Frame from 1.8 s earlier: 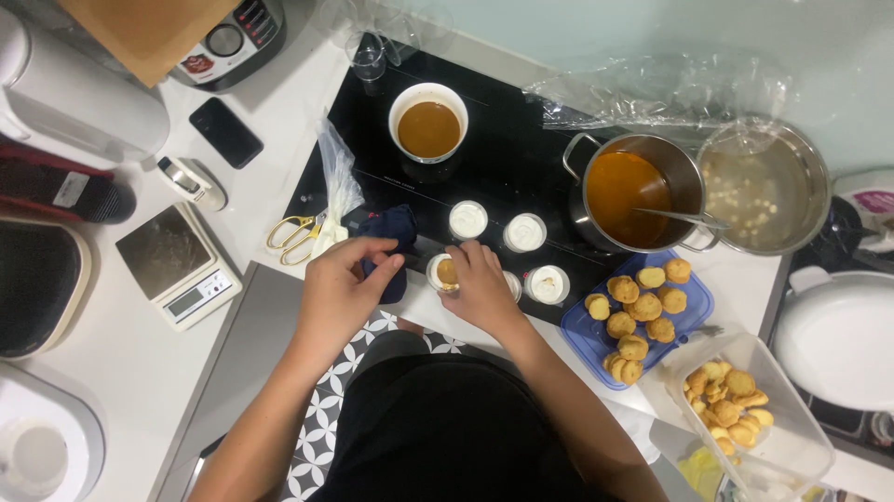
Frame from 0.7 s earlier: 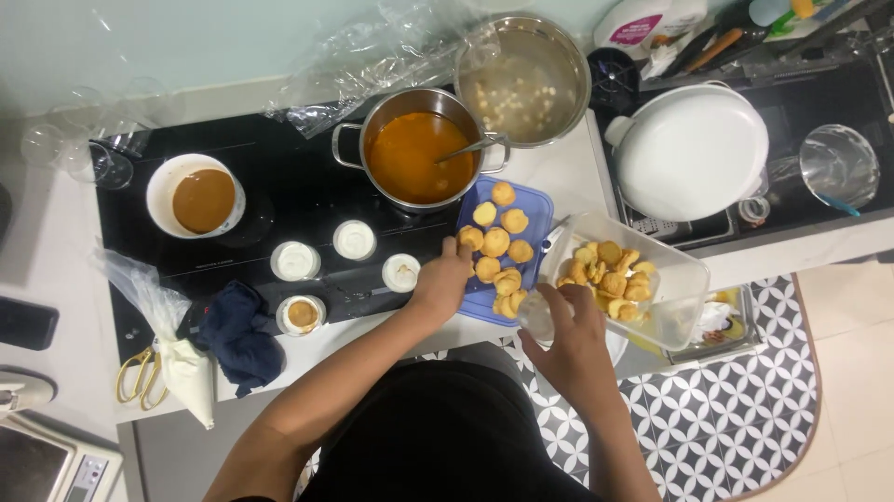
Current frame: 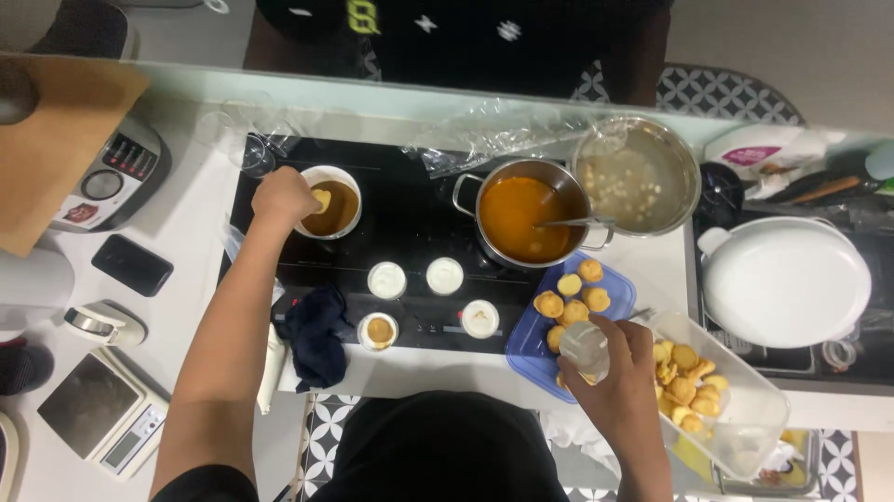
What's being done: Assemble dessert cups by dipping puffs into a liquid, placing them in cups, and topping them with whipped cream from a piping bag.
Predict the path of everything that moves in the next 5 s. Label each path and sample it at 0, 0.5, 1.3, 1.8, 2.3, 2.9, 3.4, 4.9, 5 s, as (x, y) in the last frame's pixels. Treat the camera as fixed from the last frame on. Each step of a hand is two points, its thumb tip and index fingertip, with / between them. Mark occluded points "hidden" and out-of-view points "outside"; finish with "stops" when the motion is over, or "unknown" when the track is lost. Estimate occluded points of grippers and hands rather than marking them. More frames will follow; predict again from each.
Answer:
small clear cup of cream: (585, 349) (580, 344) (564, 344) (558, 341) (533, 340) (497, 330) (455, 299) (479, 305) (471, 309)
round golden puff: (320, 201) (325, 199) (334, 197) (334, 198) (324, 182) (365, 216) (407, 252) hidden hidden
left hand: (320, 206)/(303, 193) (340, 208)/(328, 206) (333, 203)/(325, 200) (337, 193)/(333, 192) (331, 185)/(322, 179) (326, 204)/(324, 202) (388, 246)/(388, 235) (452, 298)/(449, 281) (506, 295)/(503, 281)
right hand: (563, 363)/(593, 317) (559, 358)/(587, 312) (546, 360)/(571, 311) (538, 361)/(561, 310) (515, 359)/(532, 309) (475, 354)/(504, 293) (445, 331)/(466, 272) (471, 333)/(487, 283) (481, 330)/(489, 289)

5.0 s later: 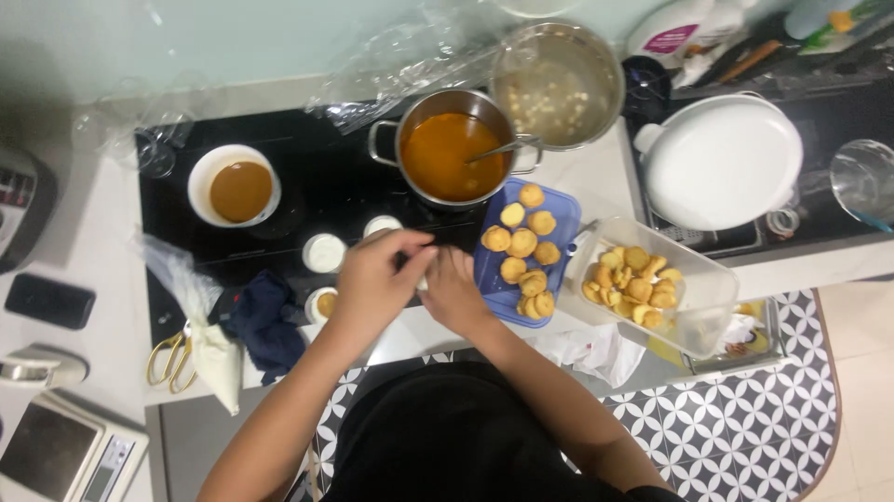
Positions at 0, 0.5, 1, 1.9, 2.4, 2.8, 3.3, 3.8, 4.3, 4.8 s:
small clear cup of cream: (412, 272) (374, 300) stops
small clear cup of cream: hidden (570, 328) (532, 333) (497, 317) (486, 305) (472, 296) (452, 294) (438, 293) (392, 269) (356, 253)
round golden puff: (513, 269) (513, 269) (505, 271) (342, 215) (248, 182) (232, 180) (221, 173) (208, 164) (223, 191) (291, 230)
left hand: (432, 251)/(426, 237) (506, 275)/(493, 261) (500, 276)/(490, 268) (246, 204)/(238, 192) (261, 184)/(248, 175) (246, 176)/(237, 170) (244, 189)/(240, 181) (220, 169)/(219, 162) (230, 181)/(222, 185) (297, 236)/(304, 216)
right hand: (428, 290)/(427, 247) (551, 346)/(574, 297) (518, 356)/(526, 310) (488, 340)/(500, 291) (478, 329)/(489, 277) (465, 321)/(474, 268) (448, 319)/(450, 267) (437, 318)/(437, 267) (388, 295)/(390, 234) (363, 287)/(366, 215)

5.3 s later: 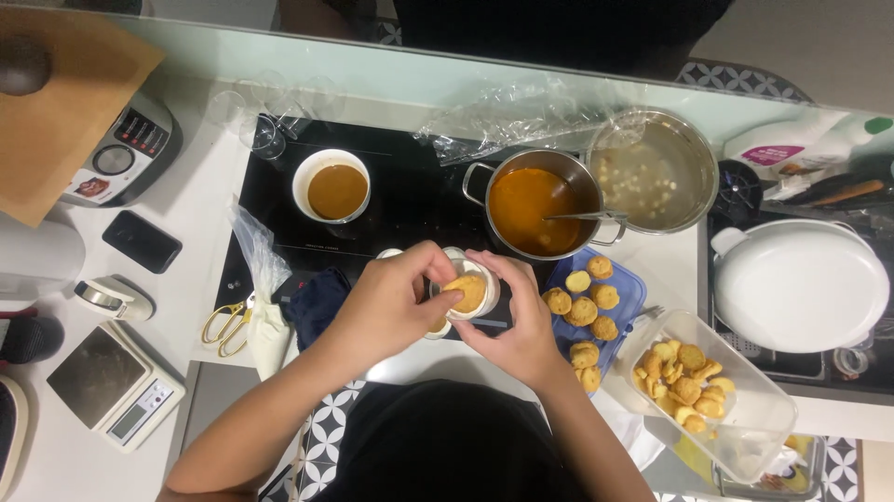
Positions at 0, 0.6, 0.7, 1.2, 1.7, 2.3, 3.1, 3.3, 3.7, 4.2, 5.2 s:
small clear cup of cream: (469, 290) (474, 304) (477, 306) (563, 373) (623, 388) (631, 371) (613, 369) (605, 366) (582, 352) (489, 323) (492, 327)
round golden puff: (465, 291) (473, 300) (476, 302) (562, 371) (622, 386) (631, 370) (614, 369) (607, 366) (584, 352) (491, 322) hidden
round golden puff: (557, 301) (557, 301) (557, 301) (557, 301) (547, 302) (561, 303) (333, 183) (339, 186) (351, 191) (338, 187) (403, 231)
left hand: (460, 298)/(447, 282) (457, 324)/(471, 307) (457, 326)/(473, 306) (550, 296)/(549, 288) (544, 312)/(544, 294) (549, 318)/(561, 307) (338, 180)/(318, 169) (333, 197)/(319, 184) (349, 189)/(342, 183) (345, 187)/(338, 178) (338, 165)/(334, 167)
right hand: (453, 319)/(483, 255) (457, 336)/(480, 268) (460, 337)/(482, 269) (546, 394)/(579, 345) (595, 405)/(645, 365) (602, 386)/(653, 348) (586, 384)/(633, 344) (577, 384)/(627, 343) (560, 371)/(603, 330) (485, 344)/(487, 301) (442, 281)/(454, 234)

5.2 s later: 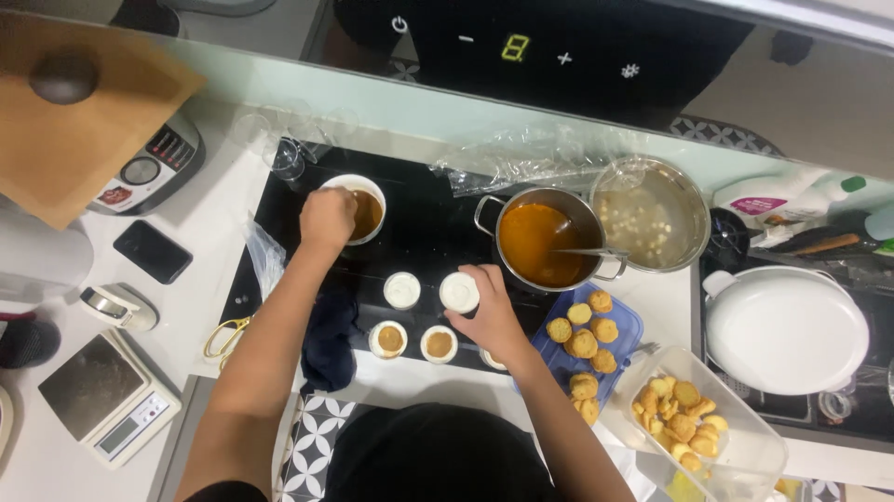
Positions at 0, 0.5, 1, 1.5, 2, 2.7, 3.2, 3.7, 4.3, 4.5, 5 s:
small clear cup of cream: (460, 293) (468, 305) (473, 314) (463, 303) stops
small clear cup of cream: (401, 290) (401, 290) (401, 290) (401, 290) (401, 290) (703, 386) (702, 400) (645, 381) (608, 367) (600, 364) (582, 362)
round golden puff: (413, 267) (465, 304) (477, 316) (464, 302) stops
round golden puff: (559, 329) (559, 329) (559, 329) (559, 329) (559, 329) (560, 329) (559, 344) (349, 221) (370, 215) (360, 208) (355, 209)
left hand: (348, 198)/(344, 200) (467, 306)/(462, 289) (468, 321)/(468, 313) (454, 299)/(459, 289) (383, 282)/(384, 268) (552, 335)/(550, 328) (555, 349)/(554, 337) (343, 221)/(329, 210) (373, 217)/(360, 208) (362, 217)/(356, 202) (355, 224)/(356, 225)
right hand: (447, 315)/(460, 270) (449, 334)/(471, 277) (459, 340)/(469, 283) (449, 328)/(464, 274) (437, 322)/(423, 269) (660, 402)/(717, 372) (659, 410)/(717, 384) (613, 395)/(663, 361) (584, 384)/(628, 345) (577, 383)/(619, 344) (561, 383)/(596, 341)

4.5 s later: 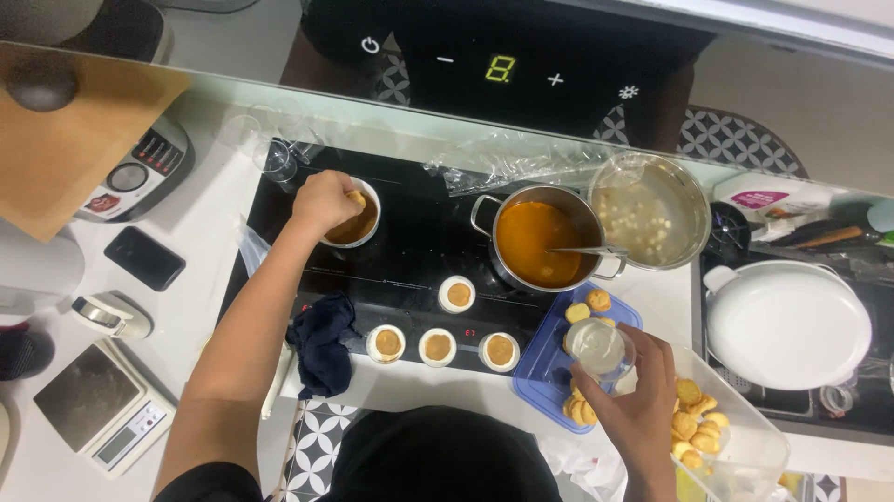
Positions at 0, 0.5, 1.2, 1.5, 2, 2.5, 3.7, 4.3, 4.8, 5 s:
small clear cup of cream: (596, 347) (578, 346) (565, 342) (548, 342) (439, 289) (408, 300) (380, 294) (385, 282) stops
round golden puff: (356, 199) (351, 200) (344, 201) (341, 201) (344, 217) (396, 287) (380, 292) (384, 283) stops
piping bag of whipped cream: (275, 379) (275, 379) (275, 379) (275, 379) (275, 379) (275, 379) (275, 379) (303, 351) (408, 271) (479, 286)
left hand: (358, 208)/(352, 194) (351, 216)/(353, 218) (341, 212)/(340, 210) (348, 202)/(341, 196) (339, 215)/(337, 207) (398, 296)/(399, 281) (331, 342)/(311, 320) (315, 388)/(299, 345) (402, 295)/(416, 233) (474, 292)/(476, 304)
right hand: (574, 369)/(617, 328) (558, 368)/(593, 325) (547, 367)/(585, 318) (532, 367)/(567, 318) (429, 316)/(444, 259) (404, 330)/(421, 269) (395, 317)/(384, 272) (341, 393)/(334, 335) (426, 250)/(401, 213) (558, 176)/(522, 242)

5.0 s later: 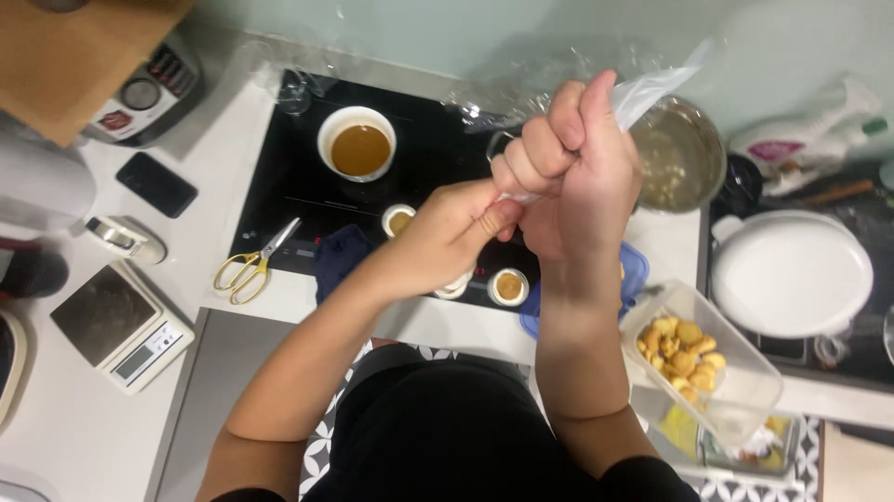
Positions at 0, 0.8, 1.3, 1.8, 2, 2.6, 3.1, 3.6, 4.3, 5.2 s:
small clear cup of cream: (508, 287) (508, 287) (499, 277) (535, 276) (539, 281) (531, 286) (529, 294) (530, 302) (510, 312) (509, 304)
round golden puff: (508, 286) (508, 286) (500, 276) (525, 272) (525, 277) (512, 289) (509, 301) (506, 317) (490, 330) (497, 328)
piping bag of whipped cream: (521, 199) (426, 231) (371, 215) (415, 219) (415, 220) (409, 237) (406, 252) (401, 257) (394, 262) (393, 266)
left hand: (513, 207)/(511, 223) (410, 199)/(420, 222) (270, 141)/(322, 207) (270, 121)/(361, 209) (270, 126)/(356, 215) (242, 147)/(342, 245) (226, 151)/(333, 257) (225, 140)/(329, 254) (214, 137)/(316, 256) (206, 147)/(315, 267)
right hand: (626, 70)/(577, 145) (540, 222)/(573, 170) (484, 297)/(505, 257) (495, 306)/(565, 239) (493, 312)/(565, 244) (486, 332)/(549, 245) (499, 350)/(536, 249) (537, 357)/(508, 256) (560, 294)/(501, 255) (559, 280)/(496, 257)

